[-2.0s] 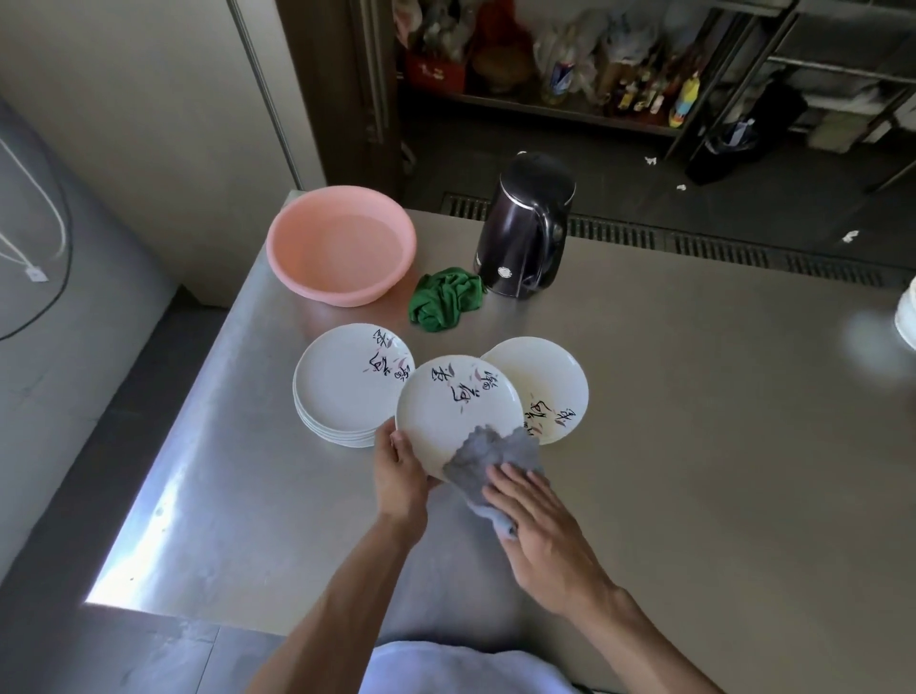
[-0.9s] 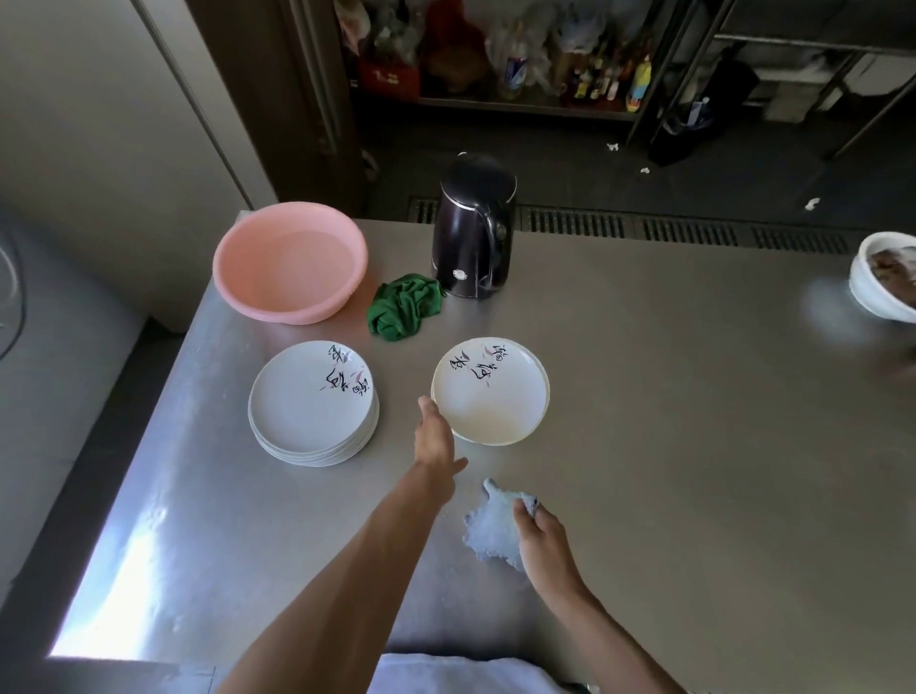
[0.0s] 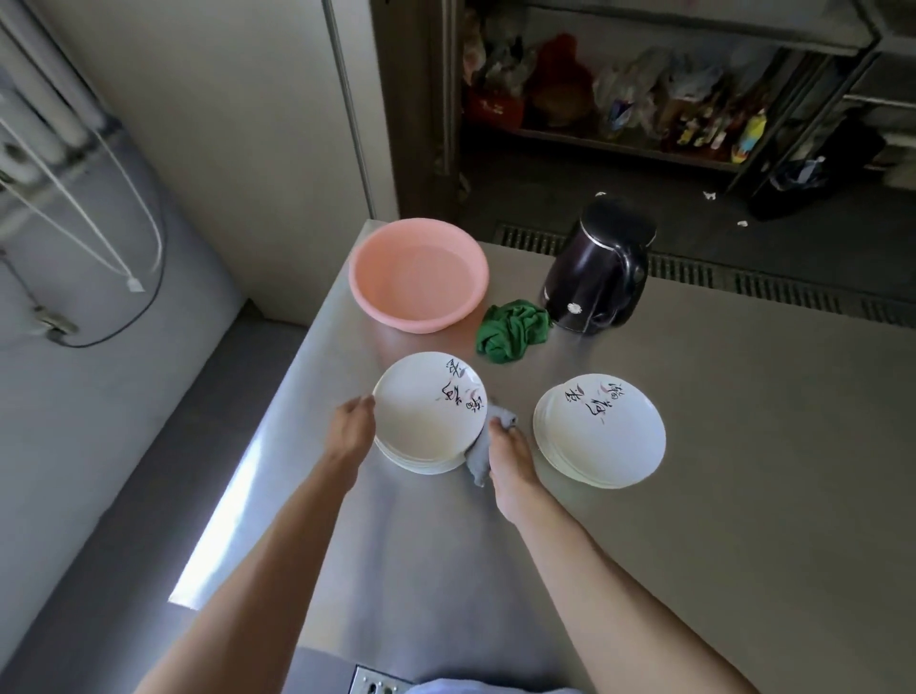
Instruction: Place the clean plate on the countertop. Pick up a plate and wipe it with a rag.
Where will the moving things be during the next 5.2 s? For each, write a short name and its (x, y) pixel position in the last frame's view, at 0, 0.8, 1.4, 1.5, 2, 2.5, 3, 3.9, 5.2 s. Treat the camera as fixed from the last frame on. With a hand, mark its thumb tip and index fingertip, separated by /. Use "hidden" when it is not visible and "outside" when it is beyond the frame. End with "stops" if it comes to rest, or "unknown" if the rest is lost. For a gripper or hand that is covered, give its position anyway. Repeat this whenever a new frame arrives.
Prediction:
gray rag: (484, 445) (478, 456) (559, 507) (574, 528) (598, 582) (593, 565) (586, 562) (548, 549) (564, 546)
white plate with calligraphy: (428, 406) (428, 404) (541, 534) (558, 562) (564, 594) stops
left hand: (367, 400)/(379, 415) (382, 414)/(378, 398) (487, 499)/(506, 478) (508, 523)/(526, 504) (517, 553)/(528, 536) (520, 560)/(525, 541) (513, 588)/(523, 551) (538, 587)/(550, 562) (516, 588)/(514, 577)
right hand: (489, 422)/(478, 424) (491, 425)/(478, 428) (517, 542)/(529, 493) (522, 555)/(556, 506) (557, 614)/(571, 565) (566, 594)/(571, 550) (548, 575)/(557, 541) (533, 576)/(535, 536) (546, 569)/(542, 539)

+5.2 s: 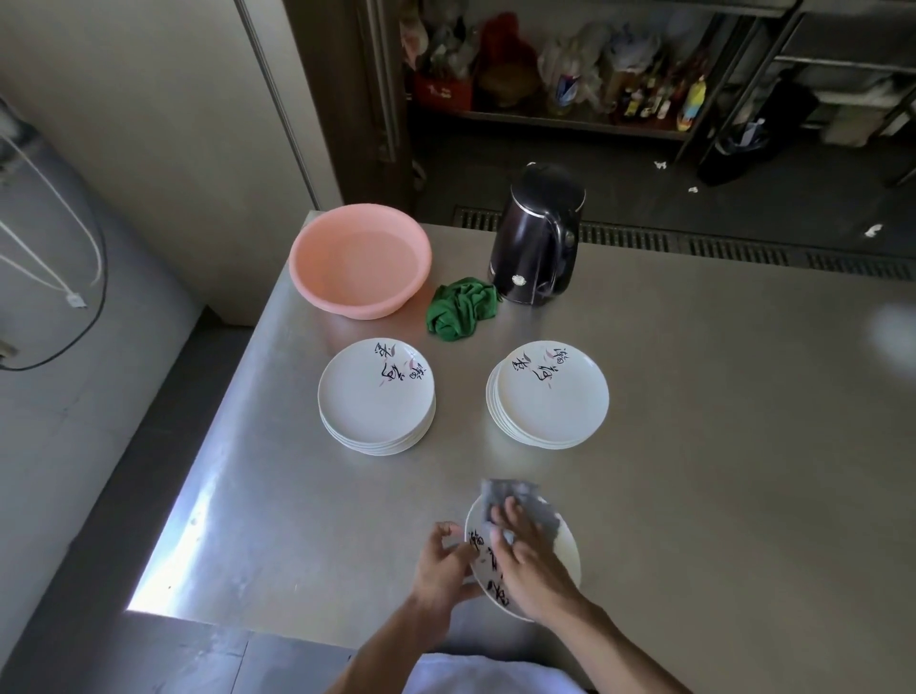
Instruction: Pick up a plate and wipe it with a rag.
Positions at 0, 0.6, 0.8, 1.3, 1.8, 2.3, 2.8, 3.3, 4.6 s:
gray rag: (520, 508) (520, 497) (516, 502) (535, 497) (535, 512) (535, 498) (567, 505) (522, 529) (488, 516)
white plate with calligraphy: (522, 554) (517, 544) (517, 540) (498, 521) (492, 522) (493, 497) (495, 539) (492, 549) (493, 569)
left hand: (473, 553)/(472, 542) (483, 552)/(476, 539) (479, 556)/(474, 522) (464, 556)/(473, 523) (448, 515)/(444, 494) (444, 484)/(442, 474) (457, 515)/(457, 531) (453, 527)/(473, 523) (470, 534)/(484, 524)
right hand: (503, 532)/(500, 504) (493, 516)/(495, 491) (504, 526)/(504, 497) (510, 514)/(513, 492) (506, 534)/(508, 507) (523, 490)/(509, 483) (564, 506)/(560, 494) (506, 563)/(514, 513) (487, 534)/(491, 492)

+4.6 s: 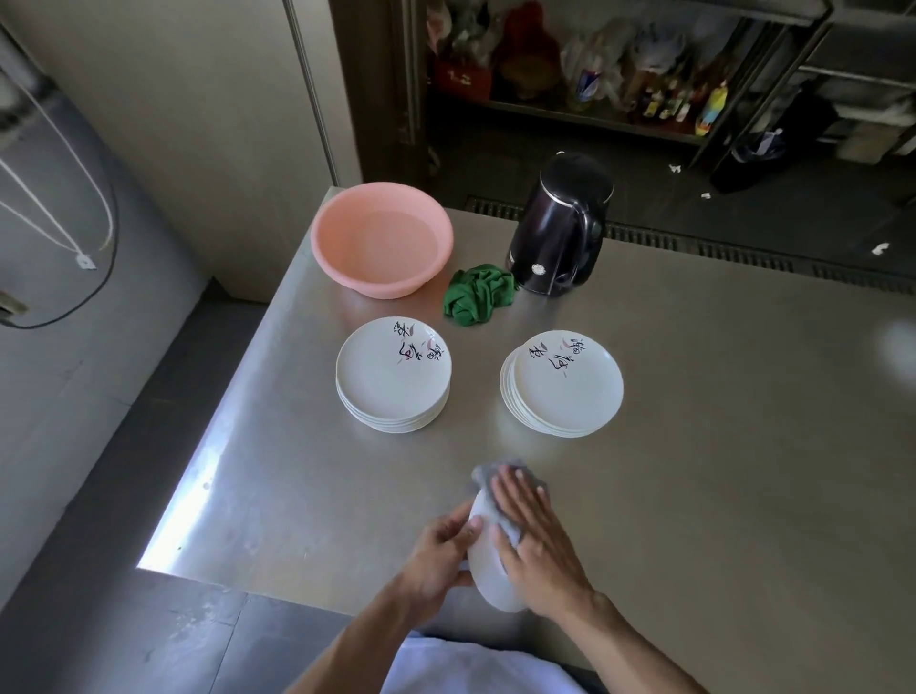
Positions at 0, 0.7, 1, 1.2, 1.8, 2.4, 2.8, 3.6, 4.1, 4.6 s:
gray rag: (501, 497) (509, 486) (527, 472) (483, 476) (494, 480) (512, 459) (538, 465) (528, 469) (523, 474) (496, 463)
white plate with calligraphy: (505, 547) (501, 537) (501, 518) (497, 534) (502, 531) (507, 516) (497, 509) (496, 508) (504, 526) (503, 525)
left hand: (484, 512)/(497, 504) (482, 519)/(488, 505) (480, 526)/(479, 508) (488, 514)/(499, 503) (494, 518)/(499, 503) (482, 522)/(496, 506) (481, 540)/(482, 526) (488, 521)/(491, 515) (481, 515)/(490, 505) (487, 510)/(495, 496)
right hand: (500, 513)/(504, 474) (496, 506)/(509, 467) (518, 482)/(532, 457) (480, 494)/(482, 458) (493, 507)/(493, 464) (510, 472)/(522, 448) (530, 474)/(526, 457) (520, 472)/(522, 448) (513, 480)/(520, 453) (488, 490)/(493, 453)

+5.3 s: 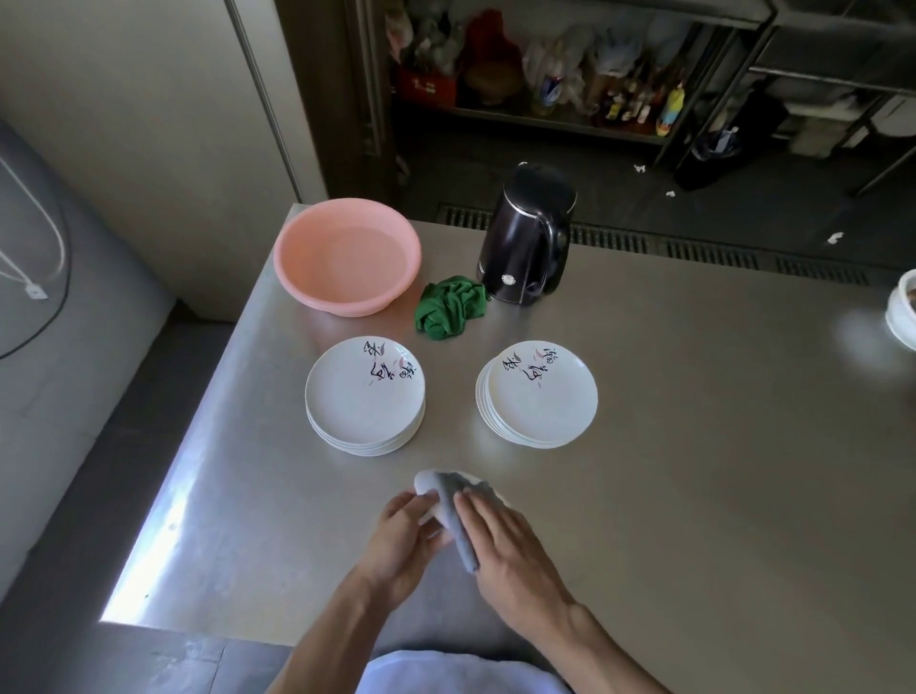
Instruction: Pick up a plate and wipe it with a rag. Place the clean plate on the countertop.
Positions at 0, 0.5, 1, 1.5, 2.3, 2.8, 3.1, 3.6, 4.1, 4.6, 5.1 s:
gray rag: (454, 508) (553, 491) (497, 499) (500, 468) (530, 532) (461, 433) (426, 406) (424, 417) (485, 454) (500, 550) (490, 537)
white plate with calligraphy: (469, 512) (484, 529) (467, 489) (474, 419) (541, 390) stops
white plate with calligraphy: (365, 389) (365, 389) (365, 389) (365, 389) (365, 389) (365, 389) (364, 389) (365, 390) (451, 488) (496, 538) (502, 534)
left hand: (440, 499)/(451, 498) (429, 498)/(452, 509) (413, 466)/(440, 475) (422, 428)/(445, 423) (535, 450)/(537, 447) (354, 389)/(343, 372) (317, 407)/(323, 405) (317, 407)/(310, 395) (400, 456)/(411, 444) (443, 515)/(456, 500) (445, 507)/(461, 489)
right hand: (476, 562)/(460, 505) (547, 486)/(537, 474) (482, 553)/(481, 507) (502, 513)/(492, 480) (554, 510)/(535, 518) (474, 409)/(465, 411) (422, 392)/(411, 393) (426, 398)/(410, 400) (465, 488)/(472, 448) (497, 610)/(485, 568) (483, 586)/(469, 540)

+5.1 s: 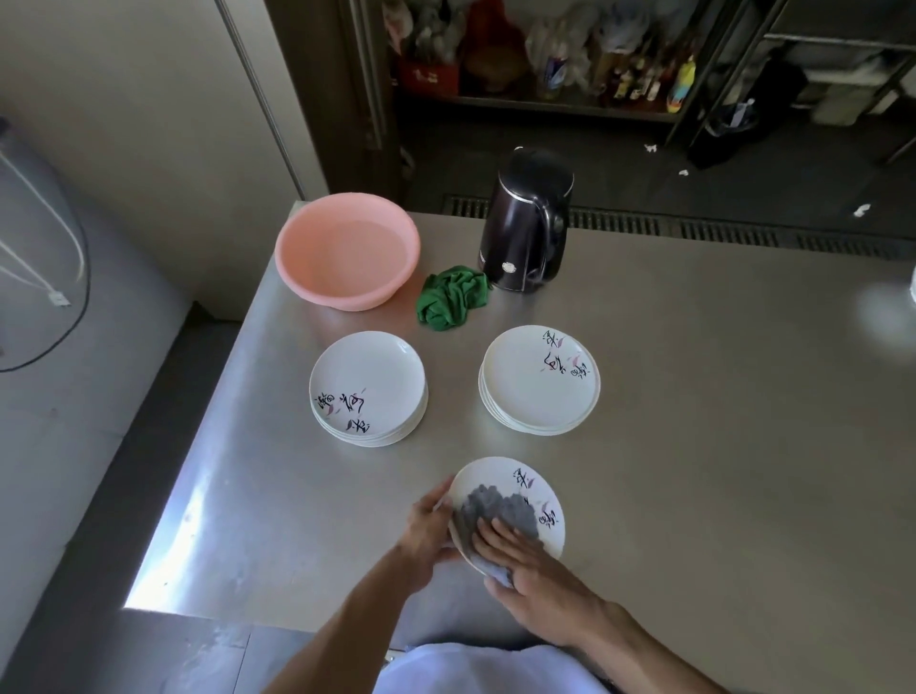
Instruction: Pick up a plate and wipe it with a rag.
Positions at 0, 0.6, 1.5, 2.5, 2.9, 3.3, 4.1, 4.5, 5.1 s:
gray rag: (492, 524) (496, 508) (520, 490) (524, 480) (518, 493) (518, 482) (517, 480) (520, 488) (478, 492)
white plate with calligraphy: (505, 521) (513, 518) (510, 533) (493, 514) (502, 541) (489, 515) (486, 504) (493, 529) (492, 528)
left hand: (448, 495)/(464, 477) (461, 513)/(469, 486) (455, 525)/(460, 501) (454, 535)/(457, 519) (458, 547)/(475, 510) (455, 536)/(460, 512) (454, 530)/(461, 502) (457, 548)/(464, 509) (456, 532)/(444, 532)
right hand: (486, 572)/(473, 527) (491, 540)/(490, 504) (493, 515)/(502, 482) (493, 492)/(506, 469) (490, 513)/(498, 484) (486, 494)/(499, 471) (475, 491)/(491, 463) (481, 537)/(486, 534) (465, 520)/(458, 492)

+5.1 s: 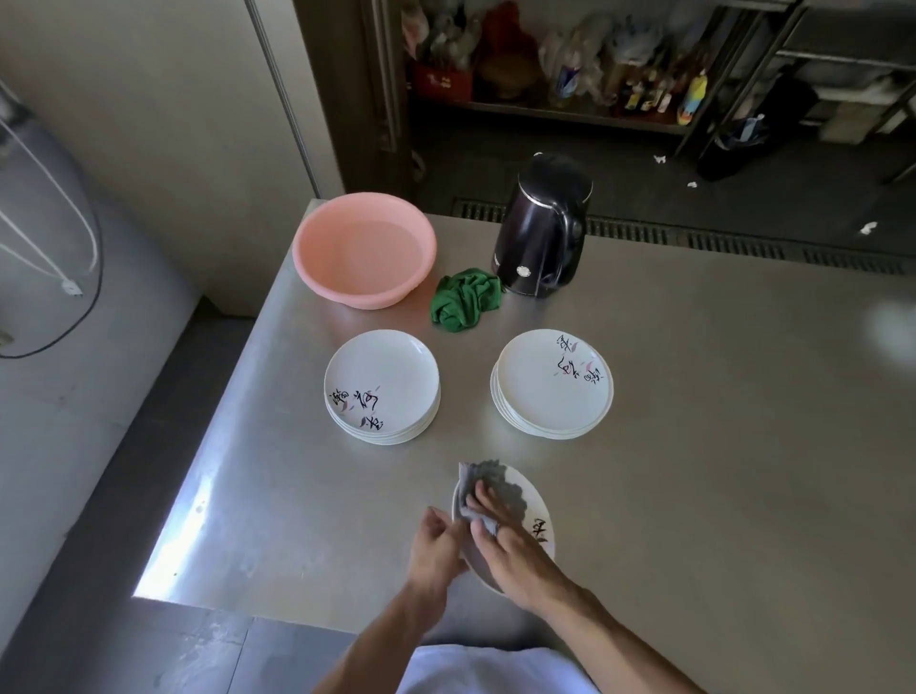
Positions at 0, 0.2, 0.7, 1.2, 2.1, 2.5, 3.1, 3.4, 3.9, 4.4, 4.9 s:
gray rag: (490, 494) (535, 500) (511, 491) (500, 518) (565, 491) (509, 522) (523, 503) (475, 502) (494, 495) (500, 479) (501, 458)
white plate with calligraphy: (504, 529) (503, 538) (488, 522) (483, 515) (487, 534) (501, 530) (494, 535) (506, 538) (503, 549) (496, 534) (497, 513)
left hand: (467, 533)/(456, 532) (467, 552)/(467, 519) (460, 536)/(455, 528) (440, 515)/(435, 490) (453, 506)/(439, 526) (461, 505)/(475, 512) (463, 509)/(477, 505) (489, 536)/(499, 516) (495, 524)/(499, 512) (481, 530)/(488, 508) (482, 524)/(478, 506)
right hand: (476, 521)/(469, 493) (503, 515)/(511, 488) (484, 511)/(490, 482) (479, 549)/(483, 513) (550, 491)/(549, 483) (494, 559)/(496, 507) (503, 527)/(515, 487) (456, 532)/(446, 495) (491, 510)/(488, 470) (493, 503)/(500, 462) (505, 471)/(511, 451)

